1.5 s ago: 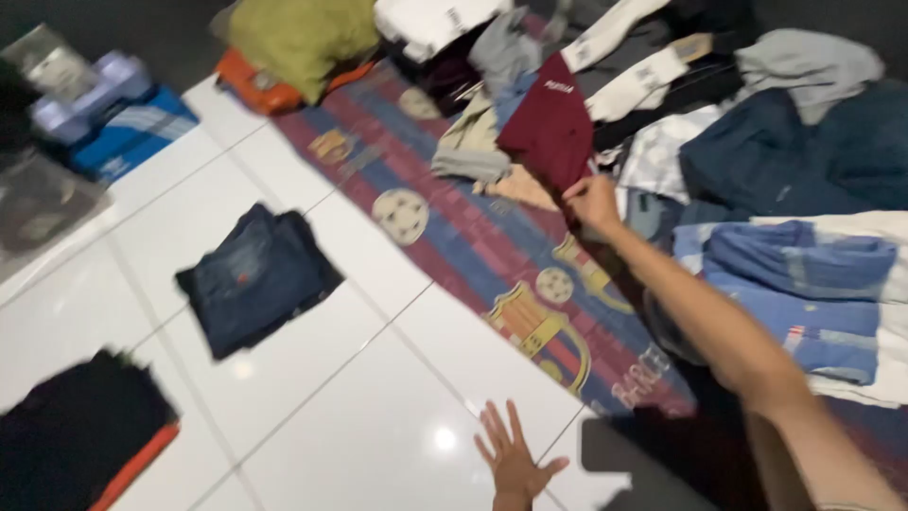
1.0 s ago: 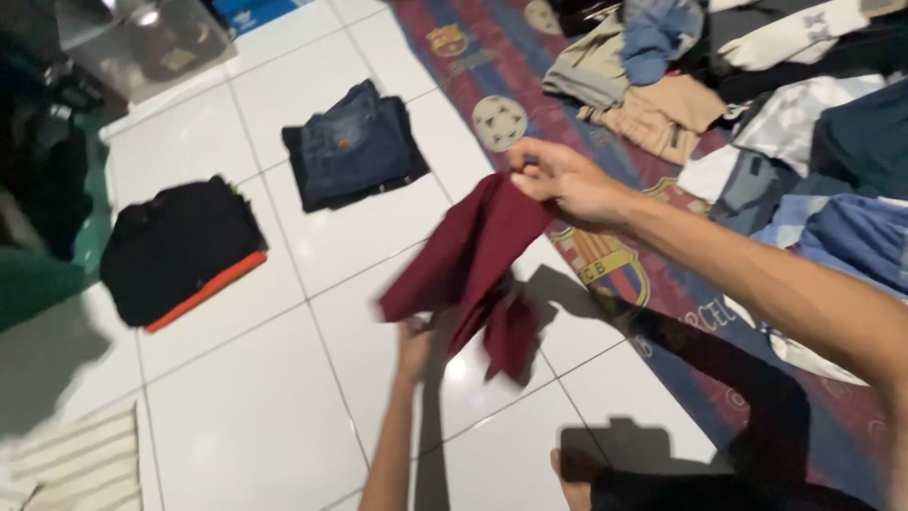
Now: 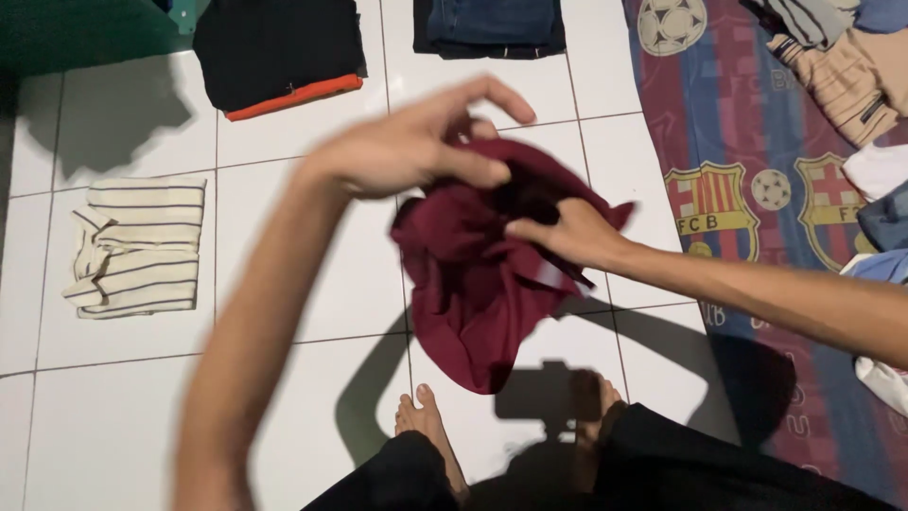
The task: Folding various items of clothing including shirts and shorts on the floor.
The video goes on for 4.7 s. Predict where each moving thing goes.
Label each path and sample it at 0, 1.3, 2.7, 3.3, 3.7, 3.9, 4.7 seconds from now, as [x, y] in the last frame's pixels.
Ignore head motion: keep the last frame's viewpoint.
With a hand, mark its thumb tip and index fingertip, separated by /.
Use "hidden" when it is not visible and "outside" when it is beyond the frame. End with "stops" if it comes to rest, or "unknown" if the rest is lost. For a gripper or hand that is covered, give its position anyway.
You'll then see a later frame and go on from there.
maroon t-shirt: [490, 263] [299, 235] [441, 416] [485, 280] [496, 267] [498, 266] [498, 250]
left hand: [500, 179]/[525, 122] [355, 279]/[338, 261] [145, 284]/[156, 288] [337, 151]/[341, 151] [348, 123]/[354, 134] [365, 118]/[366, 122] [360, 205]/[339, 195]
right hand: [509, 233]/[519, 198] [538, 141]/[521, 121] [794, 221]/[780, 216] [594, 173]/[584, 171] [610, 142]/[603, 142] [609, 144]/[604, 145] [589, 154]/[585, 127]

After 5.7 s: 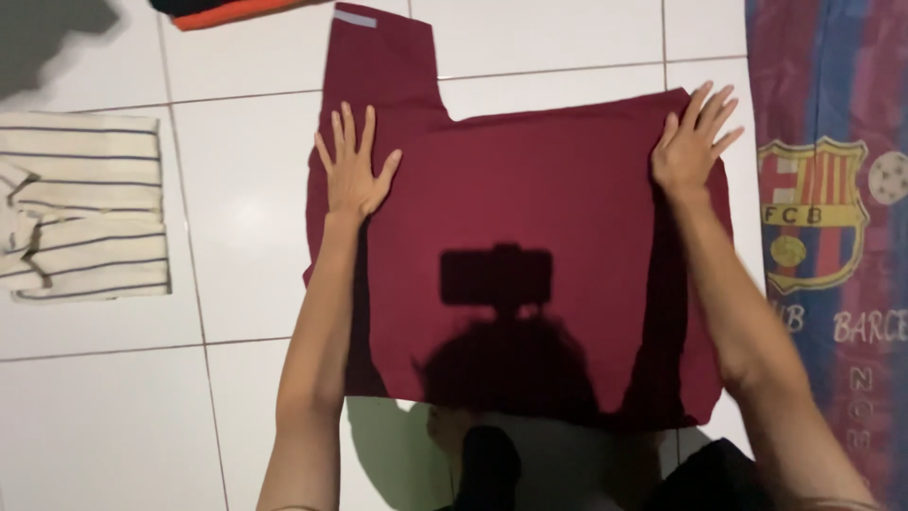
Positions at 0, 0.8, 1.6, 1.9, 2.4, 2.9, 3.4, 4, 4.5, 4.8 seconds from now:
maroon t-shirt: [514, 255] [512, 226] [518, 222] [521, 226] [524, 220] [526, 218] [527, 219] [530, 218] [513, 223] [513, 223]
left hand: [396, 149]/[363, 104] [313, 307]/[324, 271] [338, 314]/[340, 306] [374, 332]/[347, 295] [401, 316]/[374, 298] [396, 301]/[380, 296] [385, 294]/[390, 302] [379, 414]/[379, 369] [352, 130]/[326, 101] [354, 97]/[326, 57]
right hand: [665, 115]/[700, 81] [640, 177]/[661, 140] [405, 292]/[397, 260] [394, 319]/[384, 306] [407, 286]/[400, 290] [419, 265]/[414, 250] [429, 223]/[438, 216] [432, 253]/[426, 239] [591, 80]/[620, 44] [590, 71]/[624, 36]

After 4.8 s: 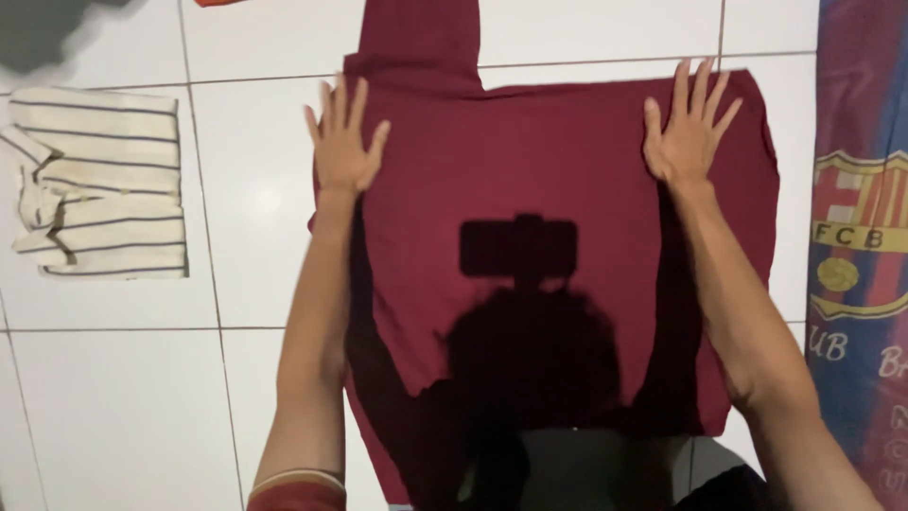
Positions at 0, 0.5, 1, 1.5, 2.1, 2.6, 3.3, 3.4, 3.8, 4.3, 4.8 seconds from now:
maroon t-shirt: [546, 255] [544, 273] [549, 258] [556, 284] [563, 268] [567, 263] [571, 274] [565, 272] [576, 270] stops
left hand: [387, 123]/[359, 80] [363, 55]/[322, 45] outside [301, 114]/[280, 69] [393, 287]/[394, 234] [443, 328]/[452, 299] [349, 182]/[336, 185] [344, 181]/[330, 183] [359, 138]/[333, 135] [379, 132]/[363, 119] [460, 173]/[431, 123]
right hand: [649, 101]/[688, 62] [695, 103]/[699, 76] [744, 79]/[752, 73] [788, 143]/[791, 132] [786, 176]/[779, 148] [777, 172]/[775, 144] [719, 146]/[720, 127] [716, 145]/[718, 126] [723, 146]/[725, 122] [677, 148]/[678, 99] [601, 143]/[620, 99]

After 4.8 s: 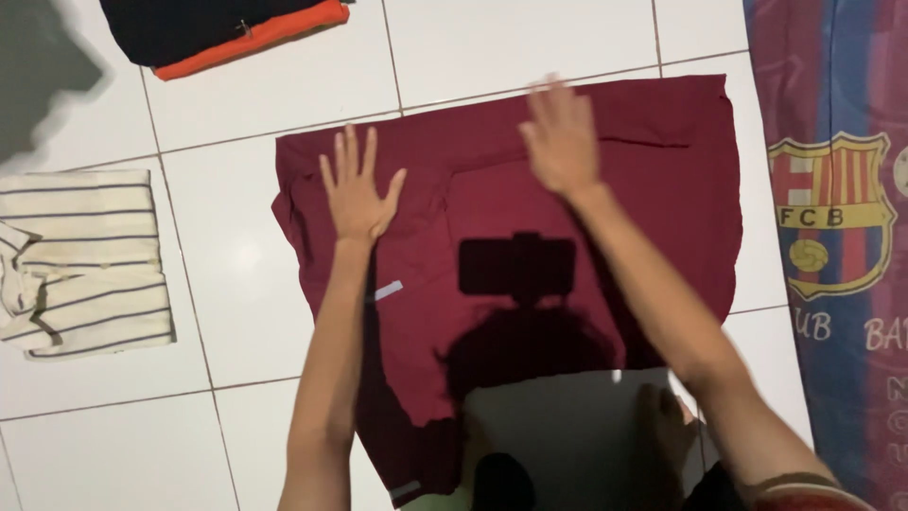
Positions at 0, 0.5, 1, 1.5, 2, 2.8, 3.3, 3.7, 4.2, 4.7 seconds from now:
maroon t-shirt: [518, 241] [518, 241] [512, 239] [508, 243] [516, 226] [516, 226] [510, 207] [508, 202] [519, 170] [527, 177]
left hand: [402, 172]/[370, 130] [400, 169]/[355, 125] [470, 194]/[457, 152] [467, 196]/[453, 154] [369, 156]/[345, 121] [325, 316]/[282, 311] [378, 419]/[375, 413] [292, 282]/[308, 289] [300, 165]/[301, 164] [355, 287]/[340, 284]
right hand: [523, 127]/[534, 88] [624, 107]/[652, 61] [678, 119]/[699, 112] [672, 125]/[706, 106] [521, 112]/[544, 73] [634, 240]/[628, 197] [689, 324]/[681, 302] [712, 256]/[714, 244] [680, 190]/[695, 181] [703, 225]/[736, 204]

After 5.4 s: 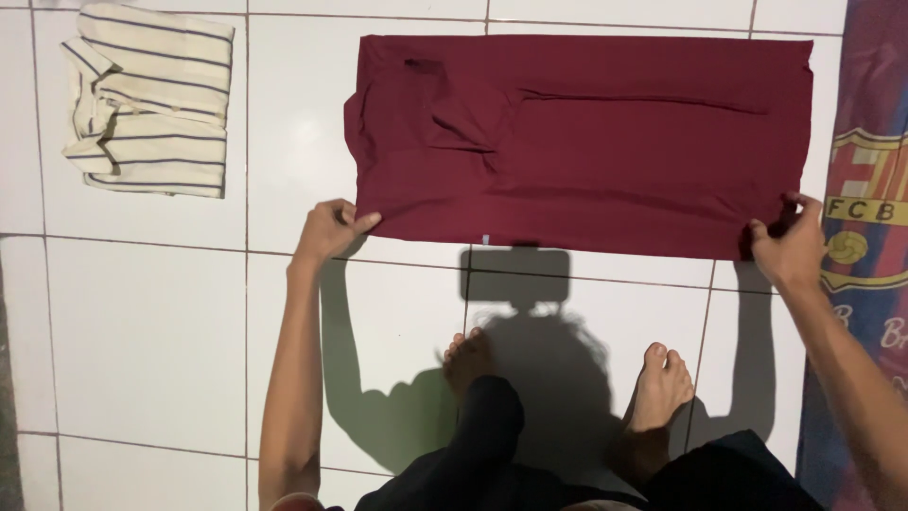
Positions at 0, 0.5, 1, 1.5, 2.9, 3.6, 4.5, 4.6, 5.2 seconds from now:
maroon t-shirt: [582, 142] [575, 145] [575, 144] [579, 143] [559, 149] [559, 149] [532, 151] [530, 153] [558, 140]
left hand: [378, 219]/[351, 226] [371, 227]/[357, 220] [372, 219]/[356, 231] [368, 218]/[359, 227] [433, 131]/[395, 92] [448, 207]/[408, 176] [762, 258]/[763, 234] [768, 249]/[769, 226] [743, 216]/[731, 202]
right hand: [750, 221]/[789, 197] [472, 161]/[481, 120] [500, 89]/[506, 80] [506, 83]/[518, 63] [511, 99]/[524, 58] [754, 207]/[787, 174] [777, 37]/[824, 10] [777, 38]/[819, 24] [751, 13]/outside

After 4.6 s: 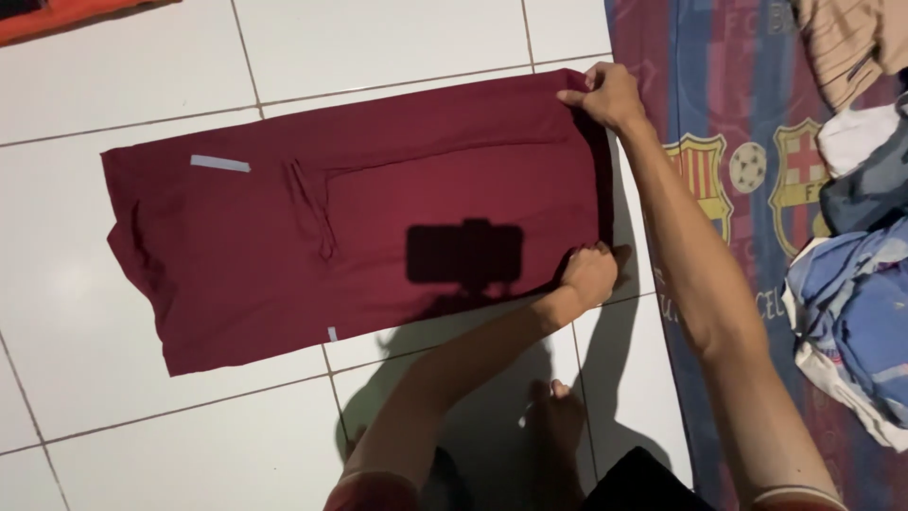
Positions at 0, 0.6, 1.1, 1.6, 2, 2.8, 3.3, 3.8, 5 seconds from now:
maroon t-shirt: [366, 220] [368, 221] [342, 211] [338, 215] [338, 215] [294, 197] [273, 214] [224, 204] [224, 204]
left hand: [600, 283]/[599, 260] [551, 276]/[540, 264] [430, 282]/[405, 254] [430, 285]/[374, 257] [531, 293]/[524, 256] [447, 261]/[429, 233] [256, 292]/[224, 292] [263, 250]/[222, 227] [280, 247]/[215, 230]
right hand: [562, 100]/[593, 85] [522, 87]/[533, 33] [411, 96]/[407, 55] [406, 65]/[417, 45] [444, 110]/[455, 64] [413, 81]/[426, 22] [212, 120]/[194, 47] [249, 112]/[242, 69] [303, 109]/[303, 58]

